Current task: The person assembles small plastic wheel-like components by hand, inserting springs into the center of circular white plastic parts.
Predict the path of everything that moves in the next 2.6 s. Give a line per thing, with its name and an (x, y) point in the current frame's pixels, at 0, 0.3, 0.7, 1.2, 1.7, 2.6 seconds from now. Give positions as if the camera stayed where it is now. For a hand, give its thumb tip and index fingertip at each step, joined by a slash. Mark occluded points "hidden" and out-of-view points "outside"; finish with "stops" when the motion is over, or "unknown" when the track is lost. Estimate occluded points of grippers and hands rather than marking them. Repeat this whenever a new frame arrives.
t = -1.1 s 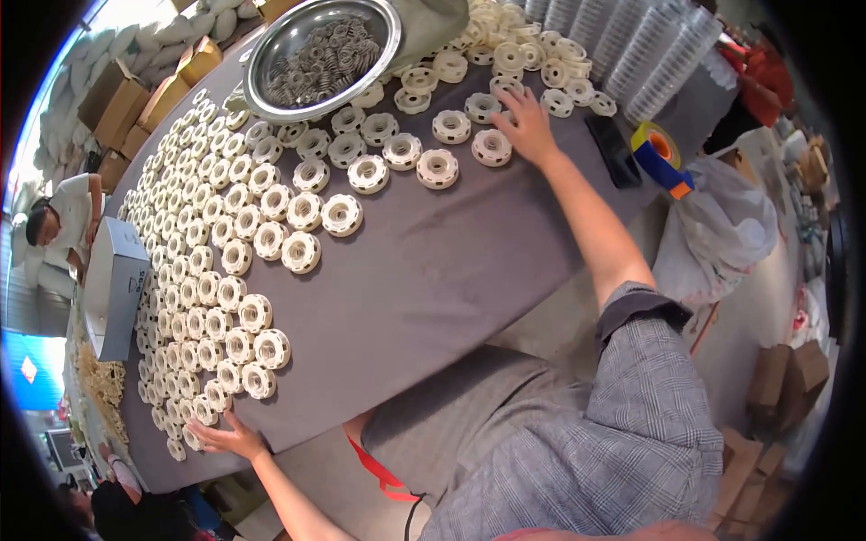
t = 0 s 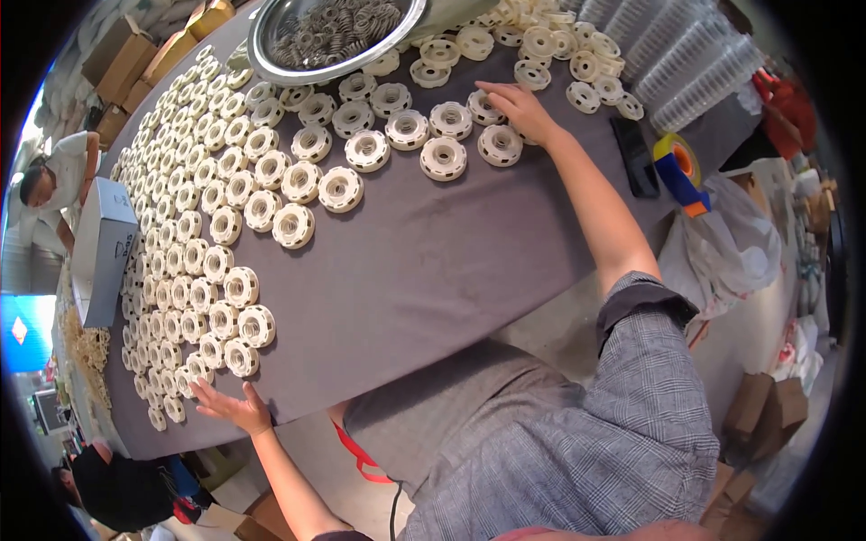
white plastic wheel assembly: (442, 158) (430, 187) (403, 228) (392, 259) (387, 266) (323, 302)
white plastic wheel assembly: (499, 145) (475, 166) (441, 202) (428, 230) (417, 234) (349, 270)
white plastic wheel assembly: (451, 120) (422, 146) (383, 188) (364, 224) (361, 227) (295, 270)
white plastic wheel assembly: (487, 105) (461, 128) (417, 157) (394, 182) (380, 180) (380, 180)
white plastic wheel assembly: hidden hidden hidden (435, 191) (424, 192) (347, 225)
right hand: (491, 98)/(478, 84) (467, 124)/(452, 107) (415, 153)/(403, 136) (404, 179)/(391, 151) (437, 258)/(403, 185) (381, 270)/(350, 182)

